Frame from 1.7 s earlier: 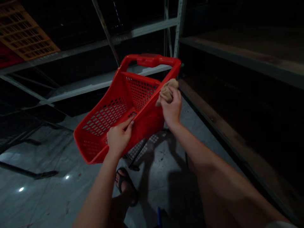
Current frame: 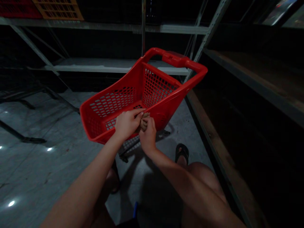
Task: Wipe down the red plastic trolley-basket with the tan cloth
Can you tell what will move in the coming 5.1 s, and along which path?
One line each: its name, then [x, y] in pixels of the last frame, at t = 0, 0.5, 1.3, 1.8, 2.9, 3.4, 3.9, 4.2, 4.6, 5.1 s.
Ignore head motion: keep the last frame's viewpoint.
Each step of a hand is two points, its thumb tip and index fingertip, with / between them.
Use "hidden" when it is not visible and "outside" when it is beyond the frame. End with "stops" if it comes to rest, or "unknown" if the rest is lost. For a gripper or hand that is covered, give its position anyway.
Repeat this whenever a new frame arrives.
red plastic trolley-basket: [140, 100] [141, 99] [142, 98] [142, 98] [133, 93] [135, 87] [137, 90] [133, 88] [129, 90] [119, 91]
tan cloth: [145, 121] [160, 112] [157, 118] [153, 123] [144, 119] [152, 116] [161, 120] [159, 117] [155, 122] [161, 108]
left hand: [141, 113]/[144, 109] [140, 113]/[145, 110] [140, 113]/[145, 110] [128, 118]/[127, 123] [119, 129]/[119, 125] [136, 122]/[134, 120] [135, 120]/[136, 120] [130, 120]/[126, 125] [152, 117]/[145, 121] [135, 119]/[134, 120]
right hand: [140, 125]/[140, 120] [161, 114]/[164, 109] [154, 122]/[157, 119] [155, 119]/[158, 118] [144, 120]/[147, 117] [146, 120]/[151, 117] [159, 120]/[162, 117] [156, 118]/[160, 114] [148, 125]/[152, 122] [157, 109]/[161, 106]

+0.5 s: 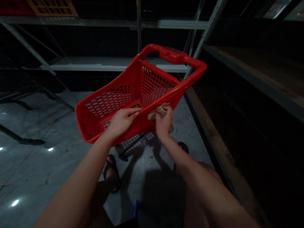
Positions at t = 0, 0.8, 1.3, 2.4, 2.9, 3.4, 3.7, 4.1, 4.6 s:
red plastic trolley-basket: [138, 98] [140, 97] [139, 97] [129, 91] [132, 85] [134, 88] [130, 87] [126, 88] [115, 90]
tan cloth: [159, 111] [155, 118] [152, 122] [142, 119] [151, 116] [160, 119] [158, 116] [154, 122] [159, 106]
left hand: [138, 113]/[143, 110] [138, 113]/[142, 109] [125, 118]/[124, 123] [116, 129]/[117, 125] [134, 121]/[132, 120] [132, 120]/[133, 119] [127, 120]/[124, 125] [150, 117]/[143, 120] [132, 119]/[132, 119]
right hand: [159, 113]/[163, 108] [152, 121]/[156, 118] [154, 119]/[157, 117] [142, 119]/[145, 117] [144, 120]/[149, 116] [158, 120]/[160, 116] [154, 117]/[159, 113] [146, 125]/[151, 122] [156, 108]/[159, 105]

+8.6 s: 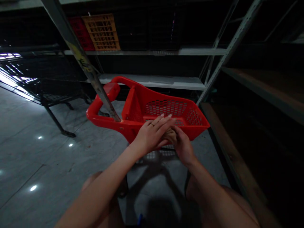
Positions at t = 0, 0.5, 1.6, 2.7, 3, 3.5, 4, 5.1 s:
red plastic trolley-basket: [150, 114] [151, 120] [144, 116] [147, 118] [150, 127] [155, 120] [168, 135] [182, 151]
tan cloth: [170, 135] [129, 120] [108, 113] [86, 126] [93, 124] [127, 119] [199, 142] [121, 133]
left hand: [168, 135]/[172, 121] [132, 122]/[136, 126] [108, 112]/[114, 108] [112, 120]/[111, 108] [117, 125]/[117, 115] [121, 119]/[132, 120] [189, 146]/[191, 137] [159, 122]/[161, 125]
right hand: [176, 127]/[168, 125] [172, 132]/[173, 136] [180, 135]/[176, 138] [150, 127]/[148, 123] [131, 112]/[130, 122] [158, 120]/[160, 131] [228, 156]/[230, 135] [250, 153]/[228, 153]

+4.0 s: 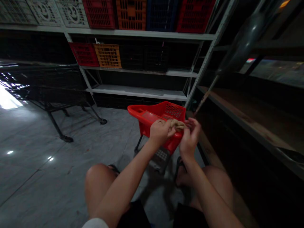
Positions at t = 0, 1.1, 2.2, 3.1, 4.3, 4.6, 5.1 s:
red plastic trolley-basket: [161, 122] [169, 133] [166, 128] [156, 136] [158, 135] [155, 136] [152, 139]
tan cloth: [176, 125] [134, 122] [141, 128] [145, 140] [170, 122] [170, 132] [164, 135]
left hand: [171, 127]/[172, 123] [156, 116]/[157, 118] [158, 124]/[156, 122] [142, 134]/[146, 133] [179, 113]/[181, 114] [174, 126]/[180, 128] [172, 127]/[176, 129]
right hand: [186, 127]/[187, 119] [198, 129]/[192, 133] [188, 119]/[185, 121] [187, 116]/[182, 119] [188, 116]/[183, 118] [187, 117]/[182, 118] [182, 118]/[178, 119]

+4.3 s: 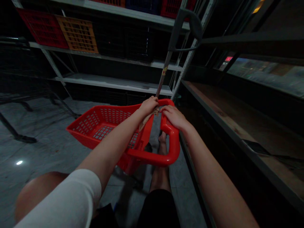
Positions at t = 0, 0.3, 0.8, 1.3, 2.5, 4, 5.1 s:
red plastic trolley-basket: [131, 133] [128, 135] [122, 138] [121, 134] [119, 136] [117, 128] [135, 123]
tan cloth: [148, 117] [145, 129] [138, 132] [142, 115] [55, 141] [90, 124] [104, 151]
left hand: [157, 108]/[159, 108] [149, 122]/[156, 124] [147, 122]/[152, 125] [146, 110]/[150, 112] [76, 134]/[83, 135] [95, 127]/[97, 123] [101, 154]/[102, 147]
right hand: [164, 111]/[160, 113] [163, 111]/[158, 113] [158, 112]/[154, 114] [155, 109]/[150, 111] [152, 109]/[149, 110] [127, 136]/[131, 134] [151, 119]/[154, 120]

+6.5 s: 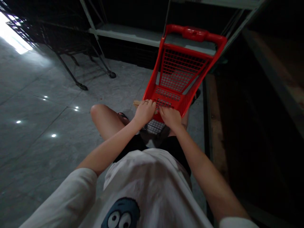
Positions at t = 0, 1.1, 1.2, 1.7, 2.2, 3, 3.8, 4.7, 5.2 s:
red plastic trolley-basket: [175, 79] [182, 88] [180, 90] [177, 94] [177, 96] [172, 101] [176, 104] [178, 103] [177, 106]
tan cloth: [140, 103] [164, 106] [165, 107] [156, 107] [172, 118] hidden [168, 104] [184, 85] [185, 74]
left hand: [153, 108]/[154, 107] [168, 107]/[166, 100] [168, 113]/[169, 106] [159, 107]/[161, 102] [177, 121]/[178, 119] unknown
right hand: [161, 108]/[162, 112] [182, 103]/[182, 108] [188, 93]/[188, 96] [185, 102]/[186, 105] [190, 81]/[187, 80] [185, 82]/[185, 62] [186, 94]/[179, 81] [194, 82]/[192, 76] [196, 82]/[195, 79]

